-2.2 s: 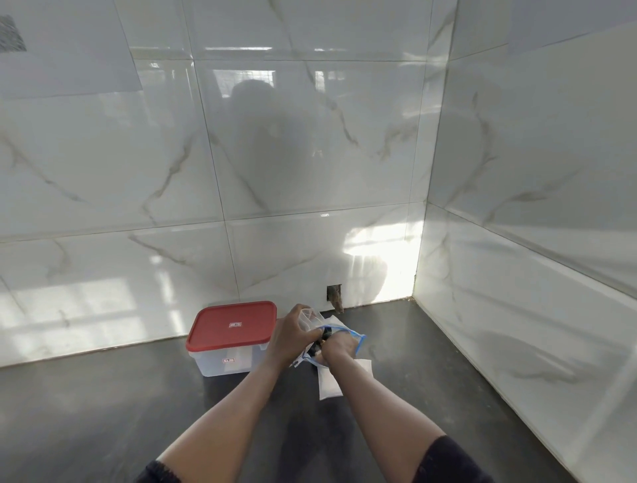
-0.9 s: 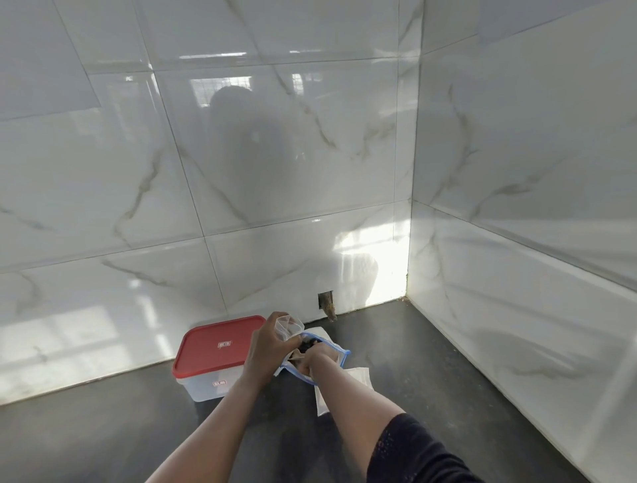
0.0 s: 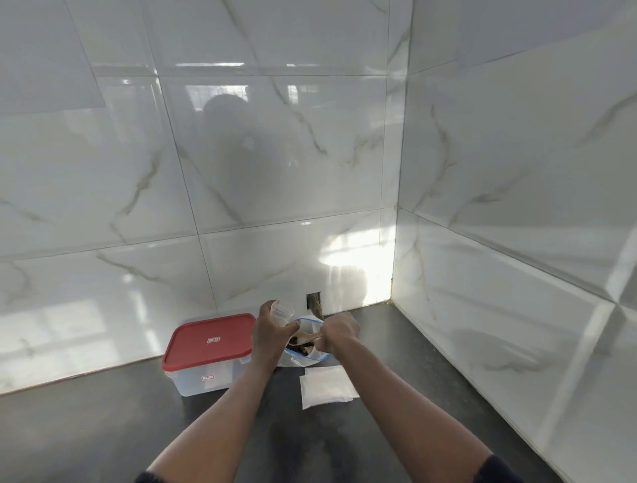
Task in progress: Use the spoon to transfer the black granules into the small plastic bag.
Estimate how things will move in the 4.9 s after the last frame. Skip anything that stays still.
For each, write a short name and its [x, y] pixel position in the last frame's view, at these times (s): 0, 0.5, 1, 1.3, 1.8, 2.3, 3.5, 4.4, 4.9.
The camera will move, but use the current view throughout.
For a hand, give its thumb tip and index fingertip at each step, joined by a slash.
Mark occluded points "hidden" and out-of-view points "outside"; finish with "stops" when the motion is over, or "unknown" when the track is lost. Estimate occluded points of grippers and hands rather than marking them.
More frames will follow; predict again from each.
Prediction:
wooden spoon: [307, 339] [317, 305] [299, 304] [309, 301] [302, 352] [295, 358] [290, 346] [295, 343] [316, 338]
left hand: [300, 321]/[277, 302] [300, 326]/[278, 306] [307, 329]/[283, 307] [307, 330]/[283, 310] [309, 330]/[290, 317] [295, 329]/[285, 315] [295, 324]/[283, 308] [298, 321]/[285, 304] [300, 323]/[286, 305]
right hand: [325, 323]/[320, 322] [348, 295]/[341, 298] [321, 291]/[305, 291] [334, 286]/[323, 287] [323, 346]/[314, 347] [312, 342]/[309, 342] [306, 336]/[296, 336] [318, 338]/[318, 337] [333, 334]/[335, 331]

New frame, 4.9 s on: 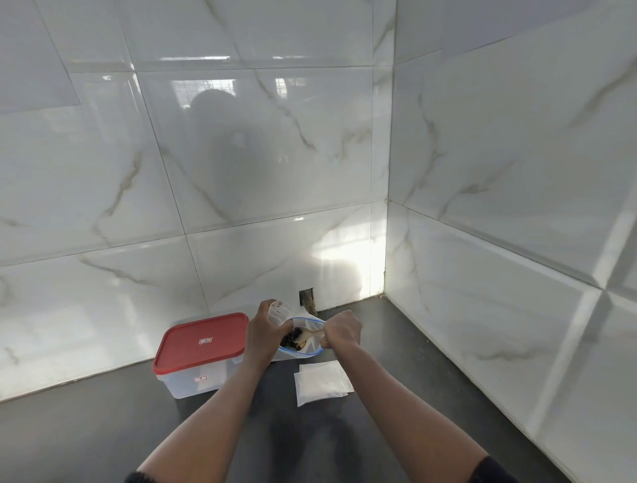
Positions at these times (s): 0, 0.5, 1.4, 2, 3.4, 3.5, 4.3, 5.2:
wooden spoon: [310, 336] [325, 331] [299, 301] [317, 320] [309, 372] stops
large blue-zipper bag of black granules: [301, 339] [307, 338] [308, 338] [308, 339] [300, 362] stops
small clear plastic bag: [280, 314] [283, 314] [283, 316] [280, 315] [320, 324] [321, 327] [333, 328] [333, 328]
left hand: [293, 321]/[278, 303] [298, 320]/[281, 303] [300, 323]/[279, 305] [300, 323]/[279, 305] [322, 324]/[309, 288] [313, 313]/[318, 296] [312, 310]/[321, 313] [321, 307]/[329, 308]
right hand: [326, 330]/[328, 327] [350, 326]/[340, 324] [324, 285]/[309, 286] [335, 295]/[332, 296] [330, 309]/[324, 312] [336, 310]/[331, 309] [365, 319]/[350, 313] [359, 318]/[345, 312]

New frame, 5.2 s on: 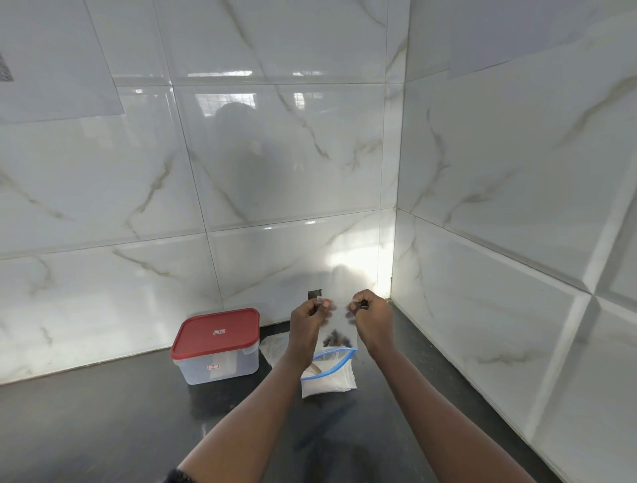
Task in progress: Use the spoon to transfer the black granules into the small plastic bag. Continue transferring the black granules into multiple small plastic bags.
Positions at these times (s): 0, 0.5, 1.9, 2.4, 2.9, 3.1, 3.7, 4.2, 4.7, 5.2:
small clear plastic bag: [338, 325] [335, 328] [383, 346] [403, 367] [403, 374] stops
small clear plastic bag: hidden hidden hidden hidden hidden hidden [336, 375] [357, 371] [364, 346] [361, 347]
left hand: [327, 304]/[335, 305] [329, 307]/[335, 307] [372, 323]/[374, 328] [392, 341]/[389, 348] [386, 347]/[386, 337] [378, 336]/[383, 328] [350, 326]/[361, 318] [364, 336]/[367, 326] [365, 322]/[367, 332] [358, 324]/[363, 327]
right hand: [363, 316]/[349, 309] [351, 309]/[341, 307] [399, 330]/[396, 330] [418, 352]/[419, 357] [426, 367]/[430, 362] [398, 370]/[395, 362] [359, 374]/[354, 372] [367, 347]/[367, 353] [367, 330]/[371, 334] [363, 326]/[368, 328]

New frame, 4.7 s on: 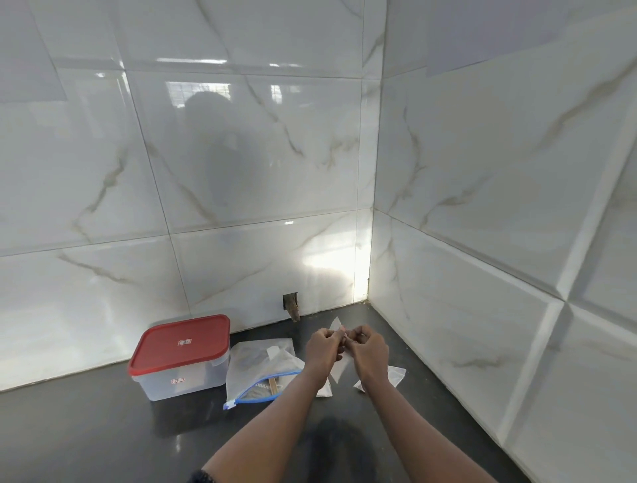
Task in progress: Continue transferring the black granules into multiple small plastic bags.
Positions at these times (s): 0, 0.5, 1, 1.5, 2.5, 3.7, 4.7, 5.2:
large blue-zipper bag of black granules: [261, 371] [261, 371] [261, 371] [261, 371] [261, 371] [261, 371] [277, 367] [288, 356]
small clear plastic bag: [339, 354] [336, 355] [336, 356] [329, 357] [322, 333] [289, 353] [266, 355] [263, 339]
left hand: [341, 328]/[343, 338] [334, 331]/[339, 334] [328, 337]/[331, 347] [330, 331]/[324, 344] [344, 348]/[329, 318] [306, 360]/[291, 340] [274, 370]/[259, 344] [271, 349]/[255, 328]
right hand: [343, 337]/[347, 342] [339, 333]/[343, 336] [346, 340]/[338, 333] [338, 340]/[331, 342] [326, 342]/[310, 333] [301, 349]/[291, 343] [292, 368]/[286, 373] [271, 378]/[268, 373]

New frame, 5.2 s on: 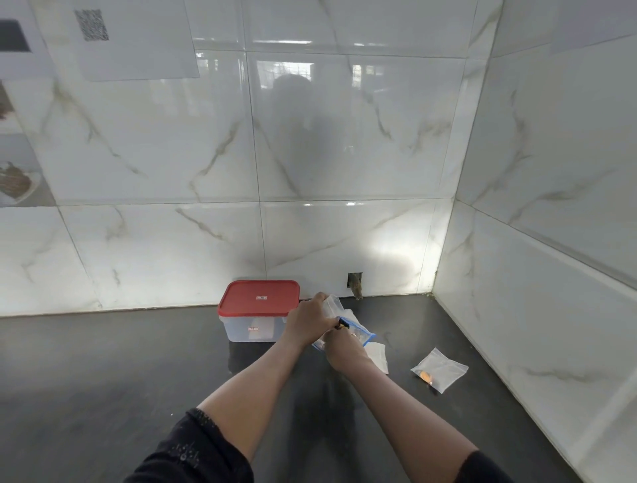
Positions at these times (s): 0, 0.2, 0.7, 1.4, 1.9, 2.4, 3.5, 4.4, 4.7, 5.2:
wooden spoon: [336, 343] [336, 340] [335, 331] [350, 327] [339, 323] [344, 321] [340, 320] [331, 327] stops
large blue-zipper bag of black granules: [346, 331] [341, 330] [340, 319] [355, 320] [353, 318] [351, 318] [348, 318] [351, 320] [342, 324] [346, 325]
left hand: [338, 316]/[324, 296] [334, 313]/[320, 293] [323, 313]/[315, 296] [343, 307]/[326, 297] [337, 306]/[321, 300] [334, 307]/[321, 301] [333, 308]/[319, 301] [336, 311]/[323, 294] [323, 308]/[315, 303] [329, 311]/[322, 304]
right hand: [335, 343]/[331, 339] [332, 347]/[332, 342] [357, 328]/[349, 335] [369, 332]/[361, 330] [356, 324]/[349, 323] [360, 327]/[354, 325] [355, 325]/[350, 321] [343, 323]/[336, 323] [344, 334]/[339, 331] [348, 330]/[346, 329]

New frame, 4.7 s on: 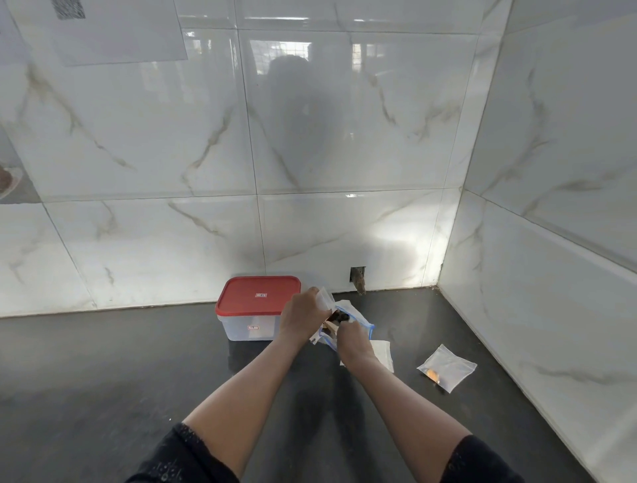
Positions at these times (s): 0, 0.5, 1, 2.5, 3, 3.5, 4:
wooden spoon: [331, 329] [332, 330] [328, 330] hidden hidden [338, 317] [352, 335]
left hand: [326, 307]/[317, 302] [332, 310]/[324, 302] [332, 309]/[321, 298] [328, 303]/[315, 292] [333, 298]/[324, 286] [342, 299]/[328, 284] [342, 312]/[330, 287]

